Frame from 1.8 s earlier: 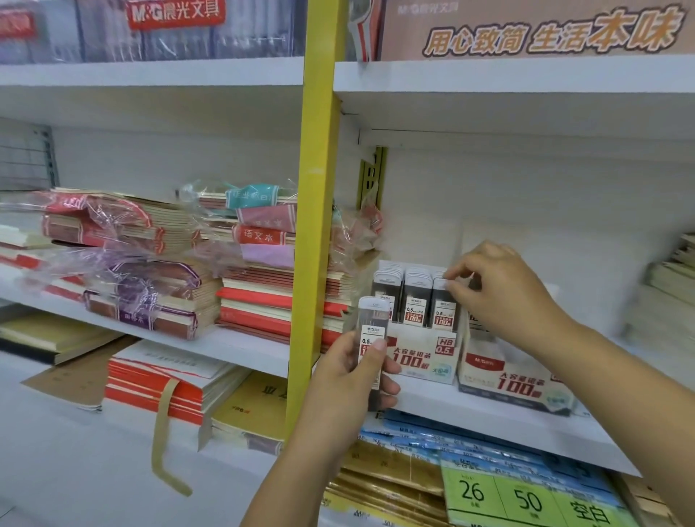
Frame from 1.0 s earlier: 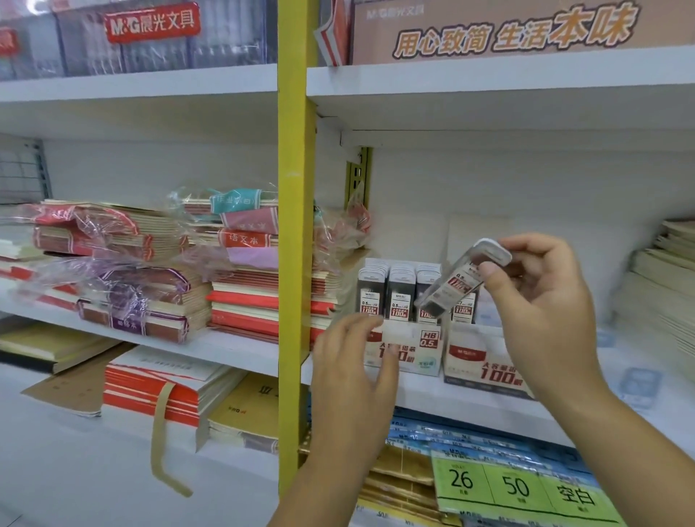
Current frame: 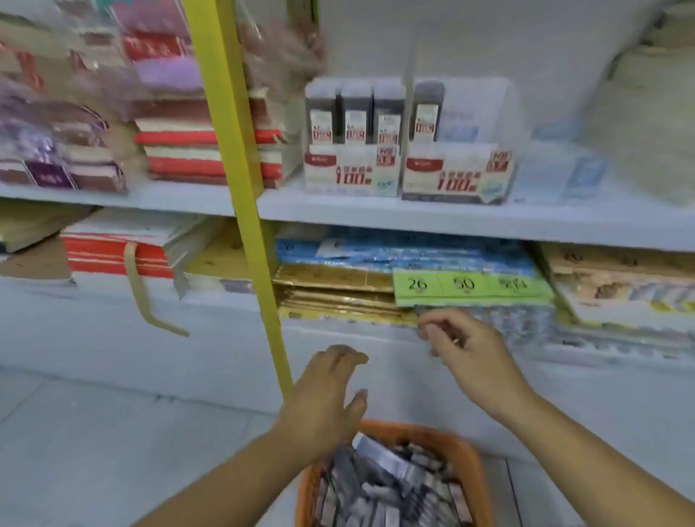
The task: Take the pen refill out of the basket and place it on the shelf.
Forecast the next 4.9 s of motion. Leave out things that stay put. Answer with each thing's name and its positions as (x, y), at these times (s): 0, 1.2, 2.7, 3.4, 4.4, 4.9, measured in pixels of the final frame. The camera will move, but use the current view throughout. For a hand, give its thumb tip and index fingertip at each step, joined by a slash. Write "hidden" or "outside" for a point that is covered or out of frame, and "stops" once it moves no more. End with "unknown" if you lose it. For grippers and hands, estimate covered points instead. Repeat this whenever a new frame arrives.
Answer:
pencil lead refill case: hidden (404, 482) (422, 226) (406, 220) (385, 121) (389, 102)
bunch of lead refill cases: hidden (348, 476) (346, 257) (340, 224) (292, 188) (318, 211)
left hand: (366, 384)/(368, 349) (357, 490)/(347, 481) (375, 254)/(369, 250) (368, 216)/(363, 215) (323, 180)/(320, 179) (359, 204)/(351, 203)
right hand: (426, 326)/(416, 326) (402, 496)/(407, 483) (416, 225)/(418, 198) (399, 228)/(422, 147) (365, 99)/(355, 73) (368, 174)/(370, 126)

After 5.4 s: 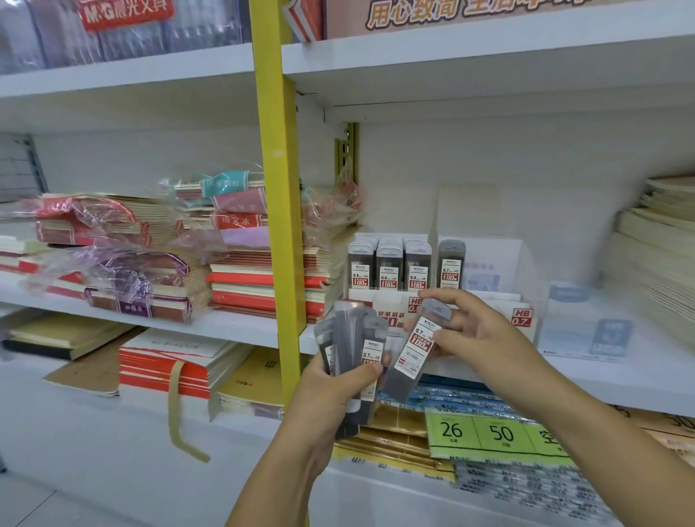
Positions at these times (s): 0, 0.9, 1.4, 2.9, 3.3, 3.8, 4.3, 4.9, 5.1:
bunch of lead refill cases: (351, 356) (386, 323) (386, 323) (400, 319) (405, 322) (399, 334) (393, 326) (392, 323) (397, 326)
pencil lead refill case: (416, 350) (484, 250) (474, 269) hidden hidden hidden hidden hidden hidden
pencil lead refill case: hidden hidden hidden (478, 268) (485, 249) (485, 249) hidden hidden hidden
pencil lead refill case: hidden hidden hidden hidden hidden (471, 308) (494, 252) (478, 267) (476, 264)
left hand: (388, 359)/(368, 346) (418, 320)/(413, 316) (415, 319)/(414, 312) (432, 322)/(433, 310) (437, 329)/(441, 317) (446, 334)/(428, 322) (434, 329)/(425, 322) (410, 331)/(420, 323) (412, 320)/(434, 337)
right hand: (426, 331)/(413, 296) (485, 234)/(486, 221) (477, 240)/(474, 232) (471, 243)/(474, 241) (446, 274)/(437, 258) (458, 297)/(458, 283) (506, 235)/(513, 214) (470, 247)/(476, 244) (482, 235)/(474, 225)

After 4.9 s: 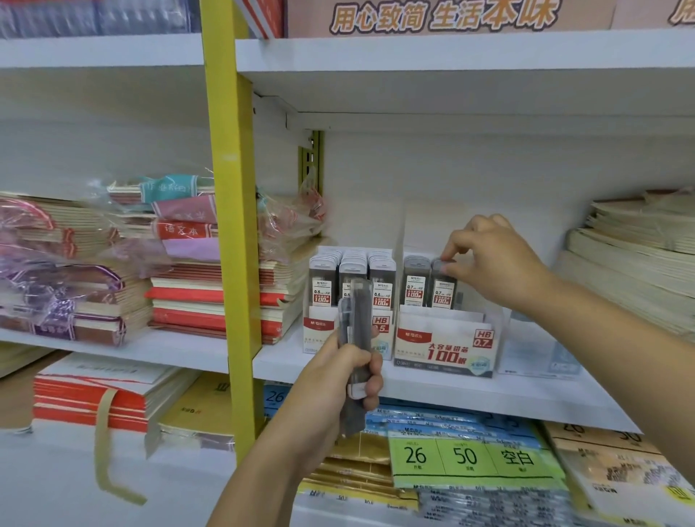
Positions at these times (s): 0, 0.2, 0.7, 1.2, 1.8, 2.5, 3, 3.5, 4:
bunch of lead refill cases: (354, 346) (359, 349) (347, 366) (339, 350) (298, 350) (329, 369) hidden hidden hidden
pencil lead refill case: hidden (377, 327) (412, 336) (411, 375) (385, 263) (382, 283) stops
pencil lead refill case: hidden hidden hidden hidden hidden (350, 357) (429, 291) (417, 276) (420, 280)
pencil lead refill case: hidden hidden hidden hidden hidden hidden (340, 375) (339, 360) (382, 352)
left hand: (373, 355)/(384, 345) (376, 342)/(398, 360) (403, 369)/(386, 343) (376, 343)/(377, 334) (307, 328)/(319, 314) (362, 346)/(369, 329) (346, 334)/(363, 334) (349, 337)/(361, 333) (392, 338)/(396, 340)
right hand: (435, 263)/(441, 260) (447, 252)/(439, 242) (427, 317)/(421, 293) (407, 381)/(378, 308) (390, 243)/(392, 225) (362, 323)/(351, 286) (449, 268)/(459, 244) (420, 259)/(414, 245) (405, 298)/(387, 277)

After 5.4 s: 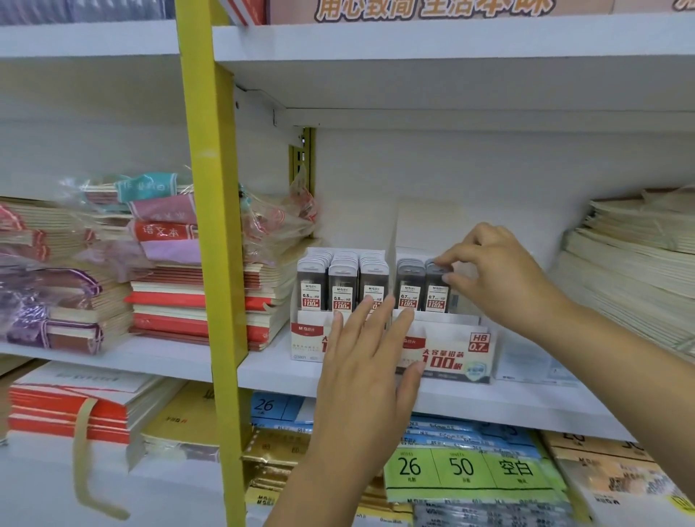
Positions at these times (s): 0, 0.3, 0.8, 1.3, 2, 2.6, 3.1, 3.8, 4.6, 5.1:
bunch of lead refill cases: hidden hidden outside outside outside outside (340, 456) (344, 400) (362, 361) (373, 356)
pencil lead refill case: hidden hidden hidden hidden outside outside (394, 428) (412, 390) (487, 239) (463, 288)
left hand: (421, 355)/(410, 302) (383, 435)/(389, 400) outside outside outside outside (403, 450)/(406, 434) (378, 396)/(378, 388) (391, 348)/(393, 349) (401, 354)/(394, 346)
right hand: (442, 271)/(434, 260) (467, 350)/(443, 340) outside outside outside outside (384, 414)/(377, 377) (422, 346)/(418, 350) (497, 217)/(487, 195) (457, 260)/(459, 257)

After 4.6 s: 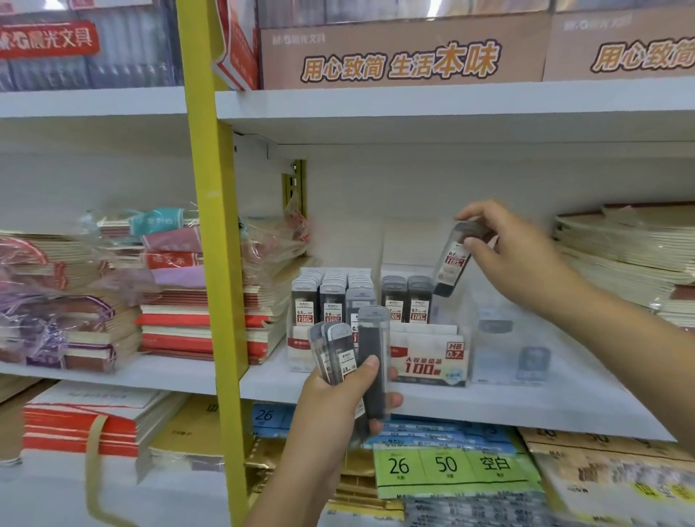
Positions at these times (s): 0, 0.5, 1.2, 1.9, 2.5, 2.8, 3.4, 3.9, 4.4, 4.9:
bunch of lead refill cases: (350, 369) (360, 365) (354, 372) (347, 364) (356, 378) (341, 365) (343, 371) (325, 375) (232, 360) (244, 370)
pencil lead refill case: (456, 259) (441, 301) (444, 286) hidden hidden hidden hidden hidden hidden hidden
pencil lead refill case: hidden hidden (407, 357) (452, 289) (442, 298) (437, 302) hidden hidden hidden hidden
pencil lead refill case: hidden hidden hidden hidden (395, 344) (454, 284) (443, 303) (433, 305) stops
pencil lead refill case: hidden hidden hidden hidden hidden hidden (367, 371) (375, 364) (305, 302) (299, 313)
left hand: (375, 357)/(378, 358) (385, 362)/(379, 355) (381, 373)/(383, 366) (371, 366)/(370, 355) (389, 366)/(387, 357) (377, 357)/(373, 379) (368, 373)/(379, 352) (355, 372)/(368, 363) (260, 372)/(263, 359) (267, 372)/(272, 355)
right hand: (464, 239)/(454, 221) (435, 275)/(437, 273) (414, 317)/(412, 306) (456, 268)/(445, 255) (389, 307)/(383, 295) (450, 260)/(462, 252) (440, 272)/(440, 269) (372, 334)/(365, 310) (301, 285)/(299, 267) (295, 292)/(286, 272)

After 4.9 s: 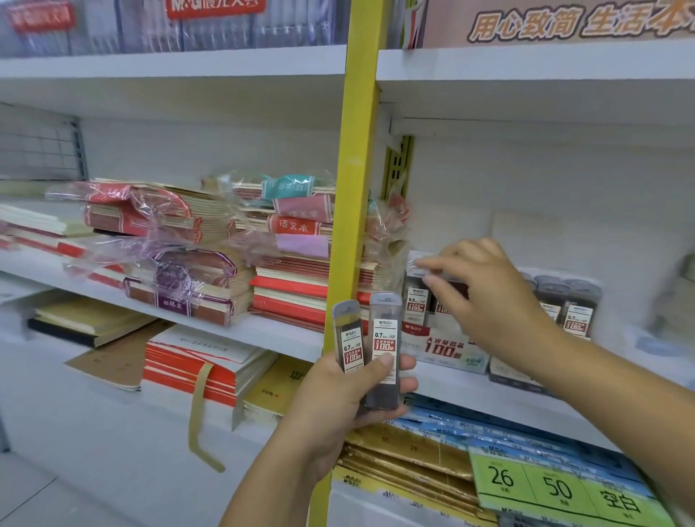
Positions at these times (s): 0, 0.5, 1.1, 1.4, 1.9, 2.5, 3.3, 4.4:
pencil lead refill case: (383, 348) (507, 265) (519, 303) (516, 302) (530, 284) hidden hidden hidden
pencil lead refill case: hidden (392, 359) (449, 360) (473, 364) (594, 284) (530, 305) hidden hidden
left hand: (387, 352)/(390, 335) (402, 339)/(406, 334) (443, 350)/(455, 359) (461, 357)/(480, 370) (509, 357)/(497, 317) (509, 382)/(502, 319) outside outside
right hand: (425, 274)/(412, 252) (524, 237)/(532, 216) (517, 295)/(523, 275) (526, 283)/(519, 261) (584, 258)/(589, 235) (526, 286)/(518, 269) outside outside

